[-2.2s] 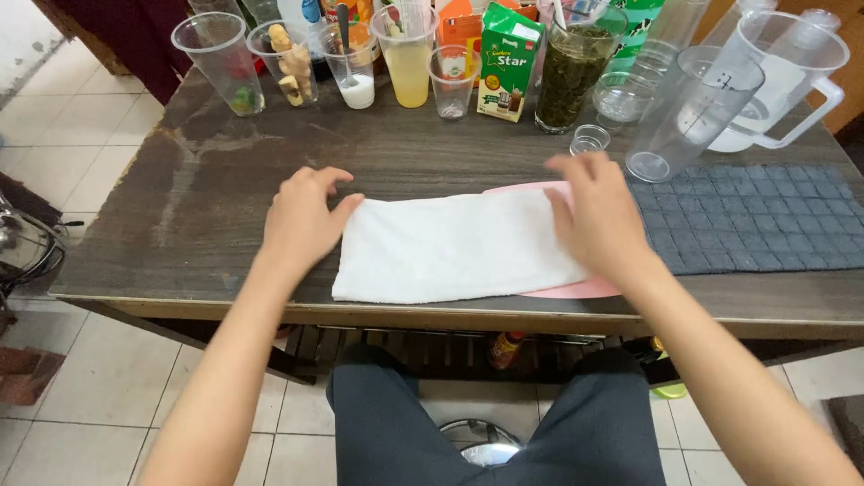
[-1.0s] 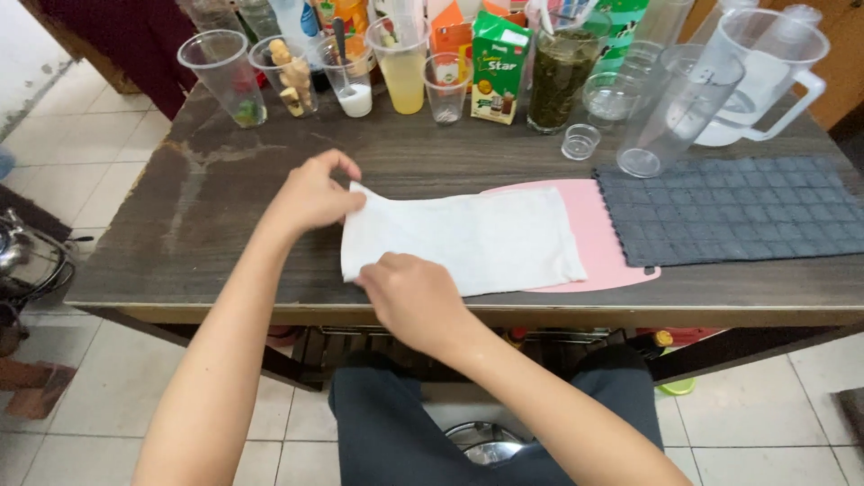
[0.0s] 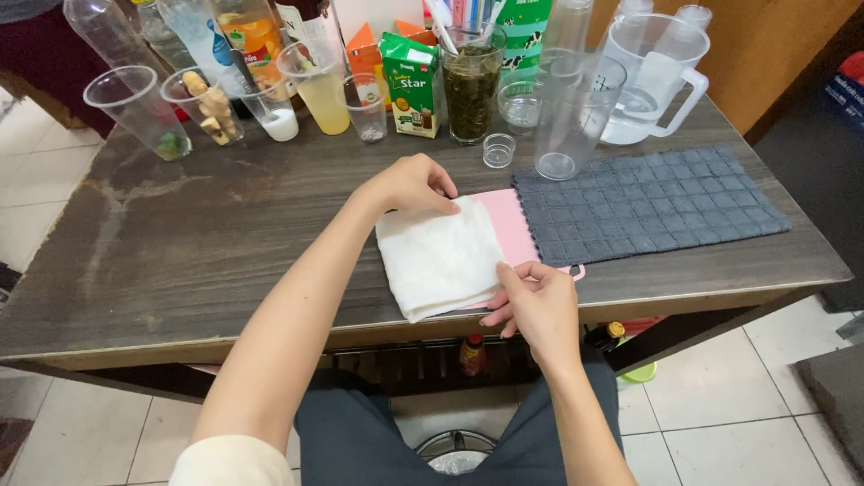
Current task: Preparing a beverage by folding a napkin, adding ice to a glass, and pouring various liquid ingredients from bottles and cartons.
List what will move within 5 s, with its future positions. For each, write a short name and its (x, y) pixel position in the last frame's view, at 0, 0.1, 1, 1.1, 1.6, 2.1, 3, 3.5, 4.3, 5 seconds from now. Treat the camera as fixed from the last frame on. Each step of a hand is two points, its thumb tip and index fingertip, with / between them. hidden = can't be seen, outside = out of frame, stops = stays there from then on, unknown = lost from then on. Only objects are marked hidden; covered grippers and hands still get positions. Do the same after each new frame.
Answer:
white cloth napkin: (440, 258) (441, 259) (446, 256) (444, 250) (443, 247) (437, 258) (437, 261) (349, 258) (264, 243) (192, 210)
left hand: (457, 212)/(457, 196) (460, 211)/(459, 191) (399, 225)/(405, 213) (400, 233)/(403, 219) (396, 233)/(401, 220) (389, 221)/(398, 217) (404, 220)/(392, 189) (282, 210)/(261, 181) (210, 221)/(204, 223) (131, 175)/(110, 155)
right hand: (500, 270)/(495, 287) (505, 274)/(498, 291) (444, 315)/(409, 305) (438, 313)/(397, 307) (420, 313)/(397, 308) (393, 357)/(383, 290) (445, 246)/(449, 200) (418, 216)/(415, 199) (307, 206)/(317, 193) (237, 162)/(251, 136)

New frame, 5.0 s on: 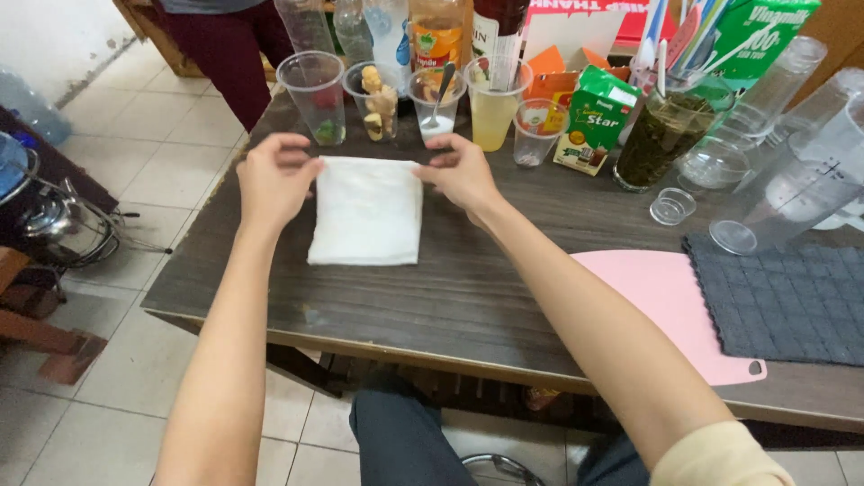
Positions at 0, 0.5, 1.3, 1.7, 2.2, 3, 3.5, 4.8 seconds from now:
pink cutting board: (655, 313) (655, 313) (608, 281) (582, 263) (575, 270) (577, 279) stops
small clear shaker cap: (672, 205) (672, 205) (672, 205) (672, 205) (660, 209) (545, 186) stops
tall clear measuring shaker cup: (794, 193) (794, 193) (794, 193) (794, 193) (794, 193) (794, 193) (753, 181) (702, 181)
left hand: (320, 166)/(305, 142) (374, 196)/(340, 181) (554, 223)/(558, 217) (552, 247)/(543, 215) (531, 224)/(535, 215) (559, 263)/(547, 229) (556, 267)/(548, 229) (543, 213)/(542, 215)
right hand: (415, 170)/(428, 145) (389, 251)/(388, 214) (572, 301)/(567, 255) (582, 255)/(587, 214) (671, 225)/(667, 220) (762, 194)/outside (711, 202)/(821, 167) (628, 271)/(625, 250)

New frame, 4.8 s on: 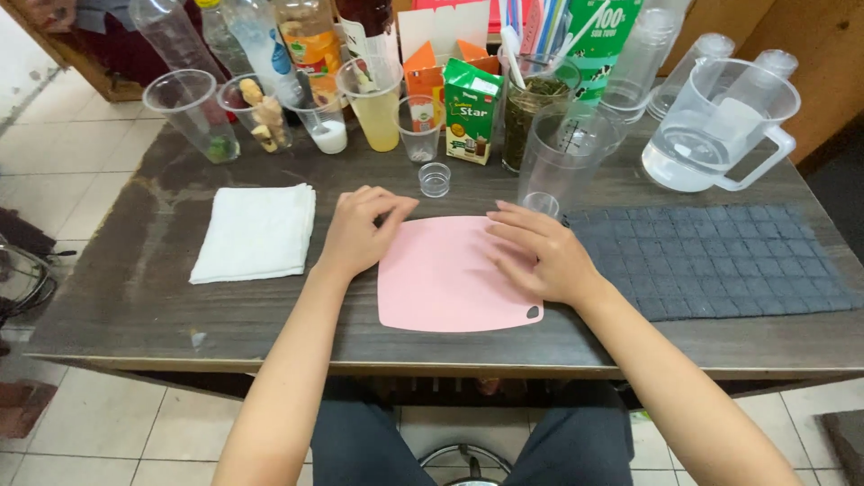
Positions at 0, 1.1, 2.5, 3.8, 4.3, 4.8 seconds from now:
tall clear measuring shaker cup: (562, 159) (562, 159) (562, 159) (562, 159) (562, 159) (610, 172)
left hand: (413, 206)/(416, 208) (423, 196)/(411, 214) (428, 123)/(428, 131) outside outside (498, 24)/(507, 14)
right hand: (491, 254)/(486, 234) (509, 207)/(502, 201) (660, 109)/(650, 111) (479, 211)/(463, 201) (544, 200)/(635, 136) (574, 168)/(657, 119)

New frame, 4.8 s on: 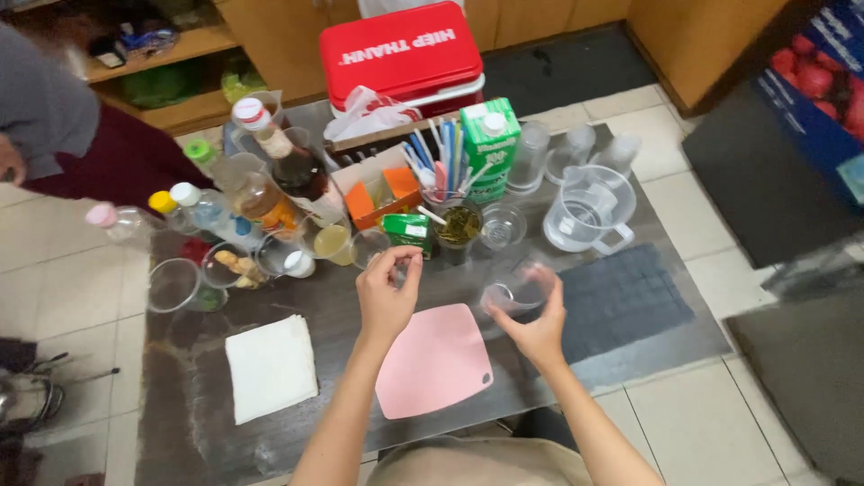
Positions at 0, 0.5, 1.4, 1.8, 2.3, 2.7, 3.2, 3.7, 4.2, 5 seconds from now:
tall clear measuring shaker cup: (516, 289) (759, 366) outside outside outside outside outside (749, 191) (670, 225) (672, 234)
red cooler lid: hidden hidden (613, 250) (613, 250) (613, 250) (613, 250) (613, 250) (613, 250) (616, 250) (585, 257)
left hand: (417, 258)/(421, 253) (566, 276)/(573, 276) outside outside outside (859, 215)/(862, 211) (762, 204)/(757, 203) (678, 241)/(653, 231) (658, 254)/(650, 229) (590, 266)/(566, 268)
right hand: (489, 309)/(536, 266) (708, 357)/(805, 376) outside outside outside outside outside (739, 199)/(772, 178) (665, 235)/(688, 215) (670, 243)/(686, 223)

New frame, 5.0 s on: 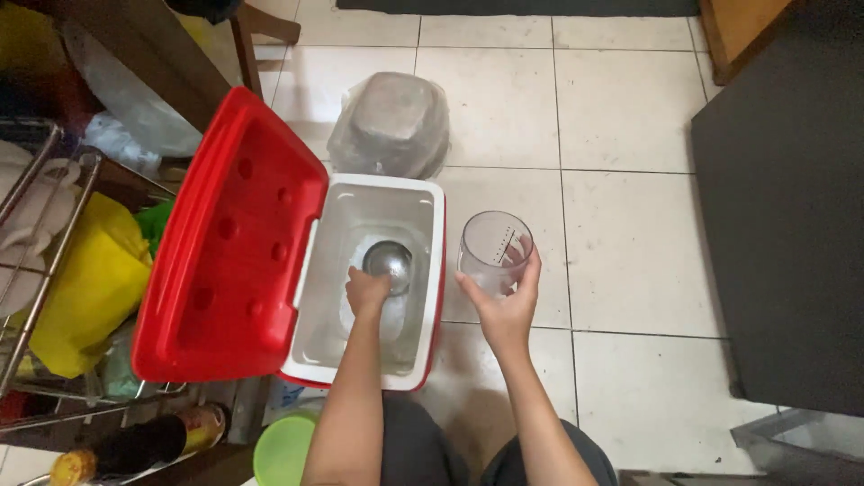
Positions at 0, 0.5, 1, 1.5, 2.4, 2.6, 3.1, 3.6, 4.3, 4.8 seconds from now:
tall clear measuring shaker cup: (494, 254) (485, 249) (481, 251) (484, 254) (435, 261) (429, 257) (422, 258) (443, 263) (446, 257) (419, 247)
small steel bowl: (387, 266) (365, 267) (359, 252) (389, 292) (409, 227) (409, 222) (348, 255) (380, 271) (362, 271) (334, 221)
left hand: (388, 278)/(353, 268) (357, 284)/(349, 250) (353, 276)/(354, 237) (377, 298)/(376, 271) (370, 247)/(391, 195) (365, 250)/(398, 206) (326, 275)/(319, 234) (378, 290)/(398, 260) (343, 281)/(332, 260) (314, 239)/(283, 205)
right hand: (457, 274)/(528, 235) (445, 268)/(513, 230) (443, 273)/(512, 231) (445, 275)/(515, 233) (421, 292)/(459, 229) (408, 285)/(454, 224) (412, 291)/(442, 226) (424, 294)/(483, 222) (422, 290)/(472, 229) (419, 285)/(436, 222)

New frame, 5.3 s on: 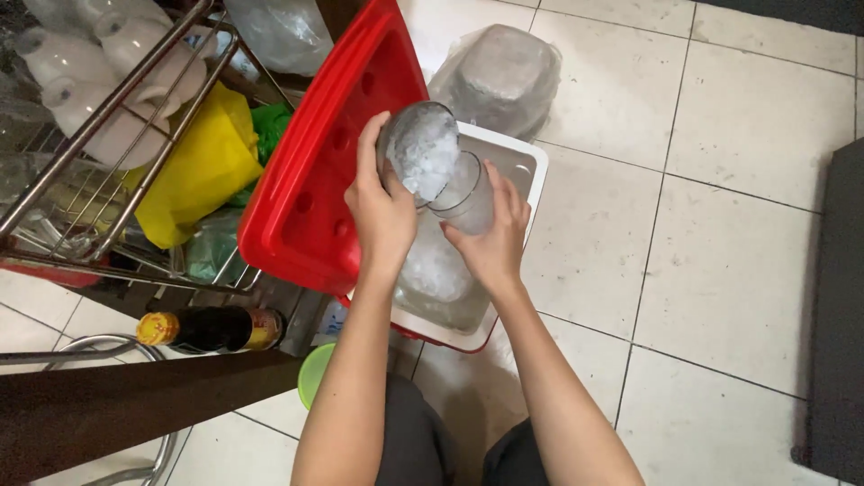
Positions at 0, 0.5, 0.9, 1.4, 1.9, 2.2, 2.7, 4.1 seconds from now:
tall clear measuring shaker cup: (460, 193) (464, 191) (459, 192) (516, 186) (509, 205) (526, 197) (537, 190) (561, 184)
small steel bowl: (420, 153) (429, 153) (432, 154) (414, 167) (454, 223) (460, 249) (437, 159) (466, 234)
left hand: (382, 169)/(382, 108) (391, 173)/(399, 107) (396, 177)/(414, 112) (388, 186)/(380, 125) (458, 232)/(459, 209) (454, 246)/(457, 223) (424, 169)/(394, 140) (413, 146)/(417, 124)
right hand: (444, 231)/(487, 162) (444, 227)/(488, 159) (446, 228)/(484, 166) (483, 215)/(555, 160) (477, 236)/(547, 174) (487, 230)/(561, 173) (510, 219)/(577, 160) (542, 197)/(603, 161)

